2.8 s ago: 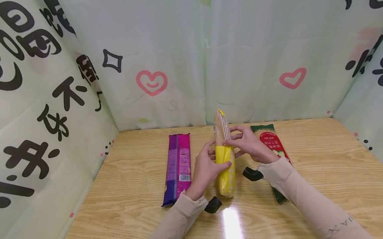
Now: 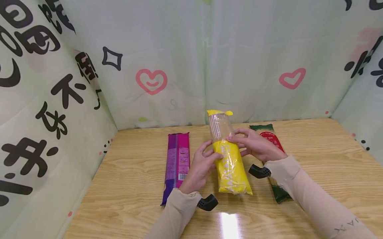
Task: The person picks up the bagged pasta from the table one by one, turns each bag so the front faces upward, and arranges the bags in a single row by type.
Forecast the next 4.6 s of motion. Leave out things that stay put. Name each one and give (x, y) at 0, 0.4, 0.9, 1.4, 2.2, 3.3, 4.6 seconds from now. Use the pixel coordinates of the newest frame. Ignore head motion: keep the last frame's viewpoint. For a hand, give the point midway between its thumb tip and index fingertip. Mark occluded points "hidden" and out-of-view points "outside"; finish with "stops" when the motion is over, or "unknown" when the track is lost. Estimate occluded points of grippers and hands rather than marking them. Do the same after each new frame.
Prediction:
yellow and clear spaghetti bag: (227, 152) (227, 153) (227, 154) (226, 155) (227, 157) (227, 160) (229, 161)
left hand: (222, 146) (221, 146) (222, 148) (222, 151) (222, 151) (223, 154) (225, 155)
right hand: (233, 137) (232, 138) (232, 138) (234, 140) (233, 142) (234, 146) (235, 148)

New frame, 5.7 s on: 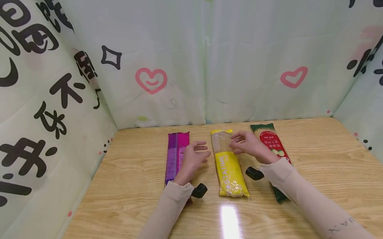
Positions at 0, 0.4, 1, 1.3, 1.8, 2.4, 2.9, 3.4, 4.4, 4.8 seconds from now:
left hand: (213, 146) (205, 147) (187, 150) (181, 149) (175, 151) (174, 154) (174, 156) (177, 157) (178, 157) (179, 152)
right hand: (234, 141) (224, 142) (211, 146) (206, 147) (200, 153) (197, 155) (194, 155) (189, 158) (189, 156) (187, 155)

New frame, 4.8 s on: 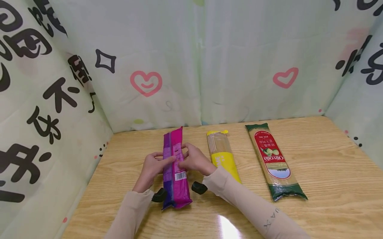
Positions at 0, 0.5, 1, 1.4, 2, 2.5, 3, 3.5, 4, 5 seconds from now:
purple and magenta spaghetti bag: (175, 167) (174, 165) (173, 164) (172, 163) (173, 159) (174, 157) (177, 158) (175, 157) (176, 158) (176, 160)
left hand: (175, 154) (177, 151) (177, 151) (175, 150) (174, 147) (175, 145) stops

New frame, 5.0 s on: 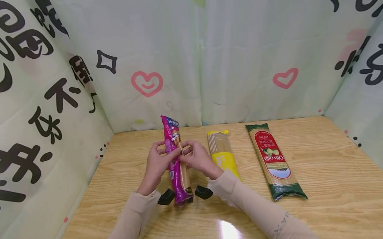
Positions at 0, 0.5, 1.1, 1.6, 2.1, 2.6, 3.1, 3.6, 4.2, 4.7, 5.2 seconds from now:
left hand: (178, 144) (176, 143) (171, 145) (171, 143) (171, 142) (175, 144) (173, 144) (170, 145) (171, 145) (172, 149) (173, 151)
right hand: (184, 152) (180, 152) (183, 152) (186, 151) (186, 150) (190, 151) (190, 149) (190, 150) (190, 153) (189, 157) (189, 160)

